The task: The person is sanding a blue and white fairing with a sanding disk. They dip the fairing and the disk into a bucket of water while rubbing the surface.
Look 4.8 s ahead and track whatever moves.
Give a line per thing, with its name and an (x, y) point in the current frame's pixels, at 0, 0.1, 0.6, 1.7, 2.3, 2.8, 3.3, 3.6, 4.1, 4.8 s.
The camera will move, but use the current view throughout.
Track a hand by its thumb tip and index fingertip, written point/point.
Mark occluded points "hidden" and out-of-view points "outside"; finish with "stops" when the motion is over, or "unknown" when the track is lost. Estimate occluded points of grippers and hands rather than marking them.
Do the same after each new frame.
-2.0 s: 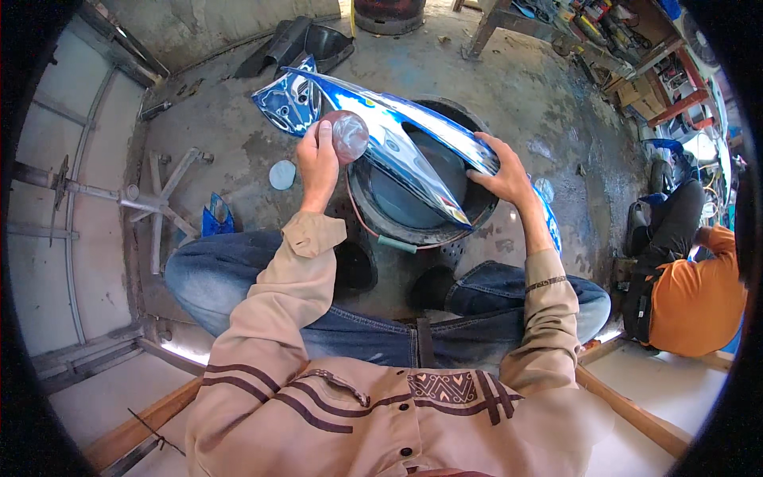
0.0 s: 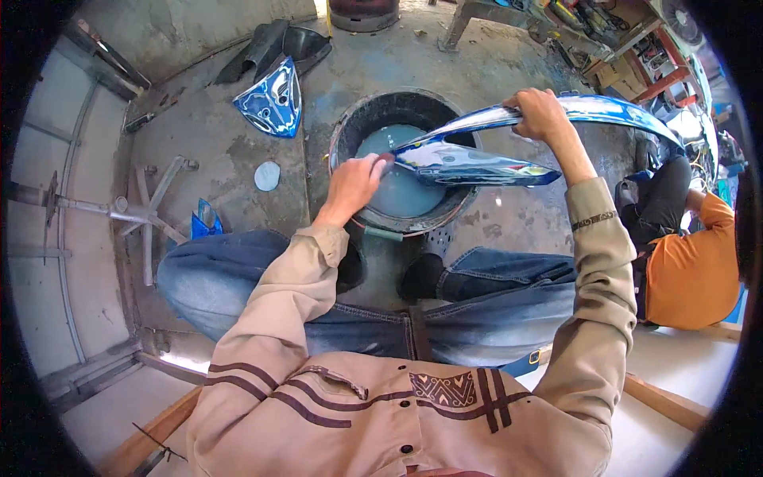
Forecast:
long blue and white fairing: (459, 163) (456, 164) (454, 165) (456, 153) (452, 157) (464, 144) (465, 136) (468, 133) (475, 126) (440, 106)
round red and white sanding disk: (385, 160) hidden hidden hidden (372, 172) (445, 122) (430, 123) (423, 124) (412, 126) (454, 68)
left hand: (381, 158)/(376, 161) (385, 167)/(378, 169) (377, 168)/(371, 169) (377, 173)/(372, 164) (386, 168)/(390, 165) (436, 111)/(447, 116) (377, 139)/(379, 141) (391, 166)/(387, 161) (415, 126)/(424, 118) (458, 49)/(460, 57)
right hand: (517, 129)/(506, 109) (514, 129)/(507, 109) (545, 152)/(531, 150) (529, 120)/(513, 140) (557, 148)/(525, 158) (524, 98)/(497, 117) (530, 88)/(507, 110) (573, 111)/(510, 109) (558, 93)/(495, 90) (467, 75)/(465, 68)

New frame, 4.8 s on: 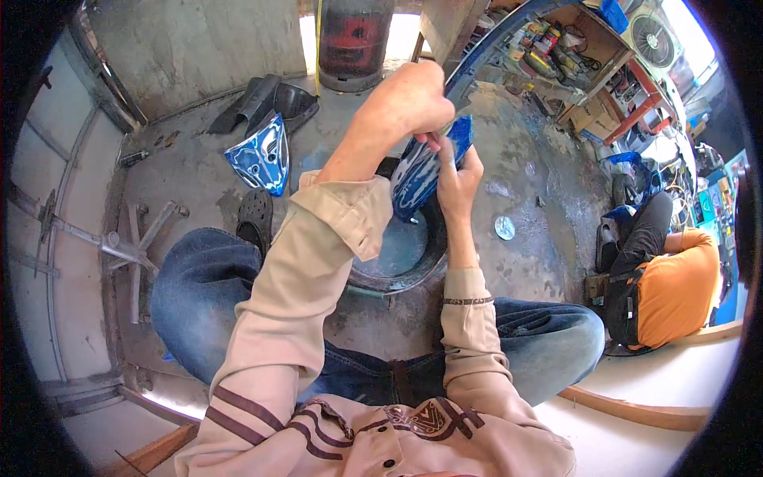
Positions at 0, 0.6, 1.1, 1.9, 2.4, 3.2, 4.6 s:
long blue and white fairing: (417, 171) (423, 174) (432, 181) (407, 179) (415, 185) (441, 186) (418, 176)
round red and white sanding disk: (429, 135) (390, 193) (374, 218) (450, 110) (422, 120) (370, 230) (429, 110)
left hand: (433, 117)/(435, 123) (358, 217)/(354, 212) (374, 216)/(384, 215) (450, 113)/(469, 103) (421, 127)/(430, 117) (364, 224)/(372, 221) (424, 111)/(434, 98)
right hand: (442, 139)/(441, 132) (444, 137)/(437, 130) (469, 142)/(449, 139) (431, 144)/(430, 140) (449, 140)/(444, 142) (465, 145)/(462, 148) (413, 158)/(418, 139)

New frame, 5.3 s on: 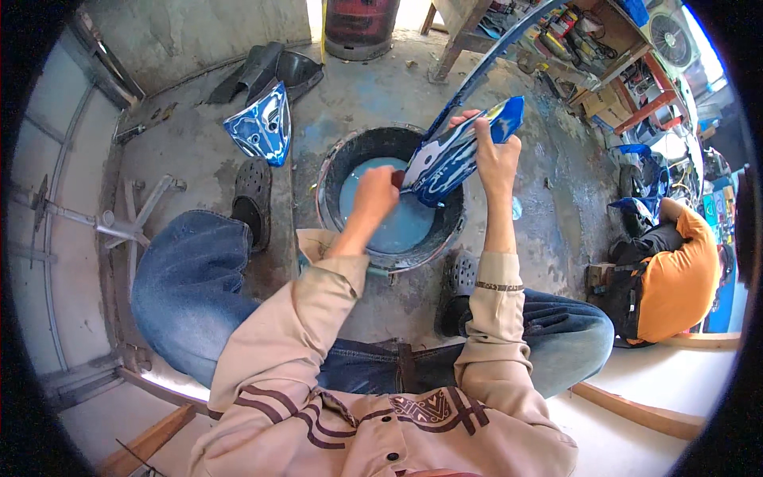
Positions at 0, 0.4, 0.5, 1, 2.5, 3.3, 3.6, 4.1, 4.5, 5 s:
long blue and white fairing: (451, 159) (434, 159) (433, 158) (453, 167) (451, 167) (439, 179) (453, 174) (501, 173) (517, 174) (529, 165)
round red and white sanding disk: (397, 180) hidden hidden hidden (430, 138) (384, 168) (368, 160) (343, 153) (340, 154) (318, 145)
left hand: (391, 188)/(395, 167) (444, 189)/(450, 135) (450, 189)/(462, 131) (416, 213)/(404, 171) (431, 133)/(442, 128) (383, 164)/(386, 151) (367, 156)/(367, 143) (342, 148)/(341, 137) (338, 149)/(337, 139) (316, 138)/(311, 126)
right hand: (475, 115)/(465, 118) (501, 123)/(466, 119) (502, 125)/(467, 120) (490, 128)/(469, 127) (482, 119)/(465, 120) (479, 133)/(473, 135) (499, 133)/(493, 134) (569, 144)/(556, 138) (602, 160)/(587, 148) (622, 183)/(605, 160)

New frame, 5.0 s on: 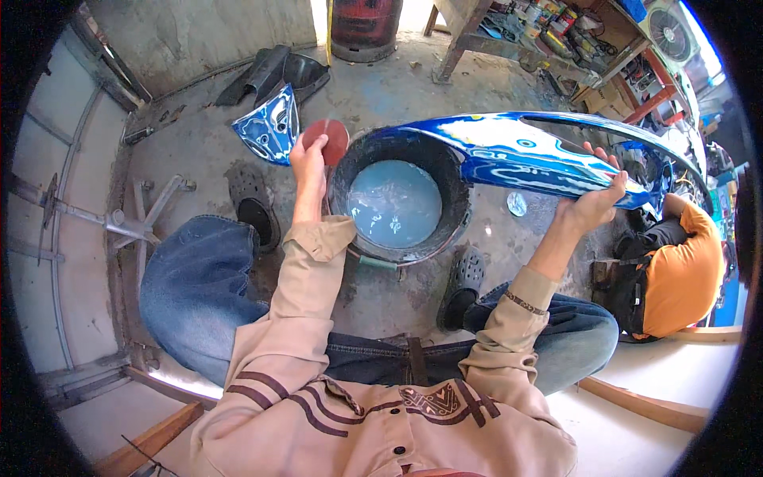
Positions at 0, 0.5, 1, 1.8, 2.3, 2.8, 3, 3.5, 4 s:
long blue and white fairing: (533, 157) (452, 150) (420, 165) (411, 186) (401, 194) (400, 196) (398, 199) (398, 204) (400, 178)
round red and white sanding disk: (325, 142) (336, 128) (363, 146) (351, 163) (345, 164) (344, 171) (341, 174) (338, 173) (399, 205)
left hand: (325, 135)/(319, 124) (330, 122)/(323, 110) (359, 138)/(353, 128) (349, 157)/(346, 148) (344, 159)/(337, 147) (339, 164)/(335, 153) (337, 171)/(333, 159) (335, 173)/(331, 158) (382, 219)/(399, 196)
right hand: (623, 172)/(606, 152) (546, 172)/(529, 152) (486, 182)/(475, 167) (471, 204)/(472, 201) (444, 227)/(451, 227) (438, 223)/(451, 216) (436, 231)/(449, 224) (441, 231)/(463, 219) (425, 216)/(431, 208)

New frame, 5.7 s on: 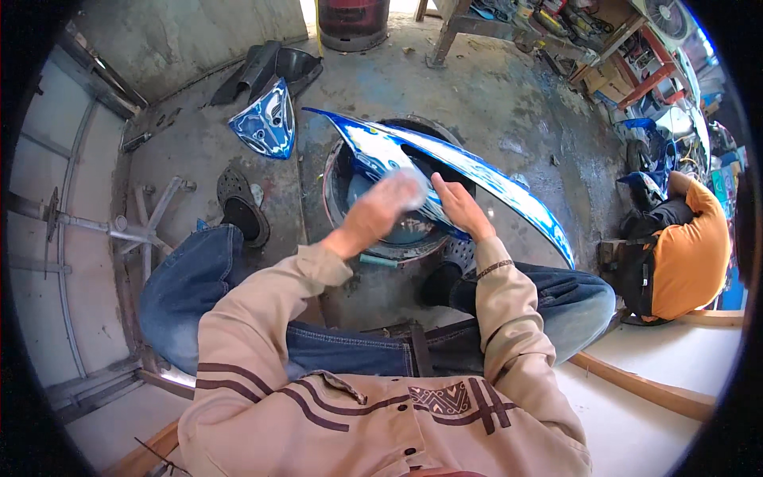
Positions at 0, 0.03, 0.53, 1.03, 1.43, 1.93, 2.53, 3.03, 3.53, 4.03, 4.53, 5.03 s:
long blue and white fairing: (397, 163) (395, 166) (397, 167) (388, 157) (399, 177) (402, 177) (402, 177) (395, 163) (400, 168) (413, 186) (400, 173) (401, 173)
round red and white sanding disk: (407, 188) (412, 199) (414, 201) (405, 182) (380, 156) (378, 160) (372, 163) (407, 190) (412, 197) (395, 172) (367, 150) (373, 155)
left hand: (388, 191)/(402, 175) (394, 203)/(413, 189) (399, 211)/(422, 196) (398, 200)/(416, 180) (381, 179)/(391, 156) (378, 183)/(392, 164) (375, 182)/(385, 162) (396, 202)/(413, 187) (393, 204)/(415, 193) (382, 187)/(400, 171) (371, 173)/(381, 156) (377, 179)/(390, 161)

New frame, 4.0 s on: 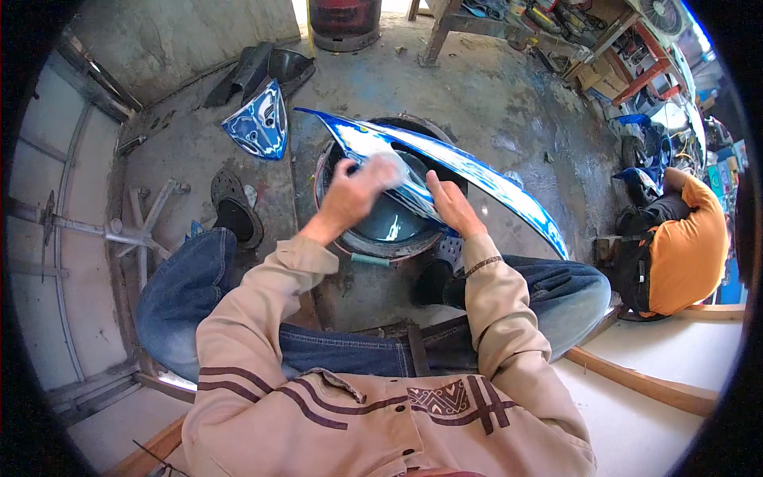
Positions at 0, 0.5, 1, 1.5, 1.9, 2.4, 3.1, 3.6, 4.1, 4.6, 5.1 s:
long blue and white fairing: (405, 184) (393, 171) (393, 171) (391, 170) (395, 171) (400, 174) (397, 175) (404, 179) (406, 181) (385, 151) (386, 155)
round red and white sanding disk: (387, 171) (359, 149) (366, 154) (360, 151) (369, 155) (378, 157) (374, 161) (384, 165) (386, 164) (401, 173) (398, 177)
left hand: (374, 186)/(393, 169) (364, 172)/(373, 154) (369, 178)/(382, 160) (366, 171)/(376, 152) (371, 177)/(382, 159) (375, 180)/(393, 163) (378, 181)/(386, 163) (383, 187)/(395, 169) (385, 184)/(396, 168) (390, 186)/(400, 173) (390, 198)/(402, 182)

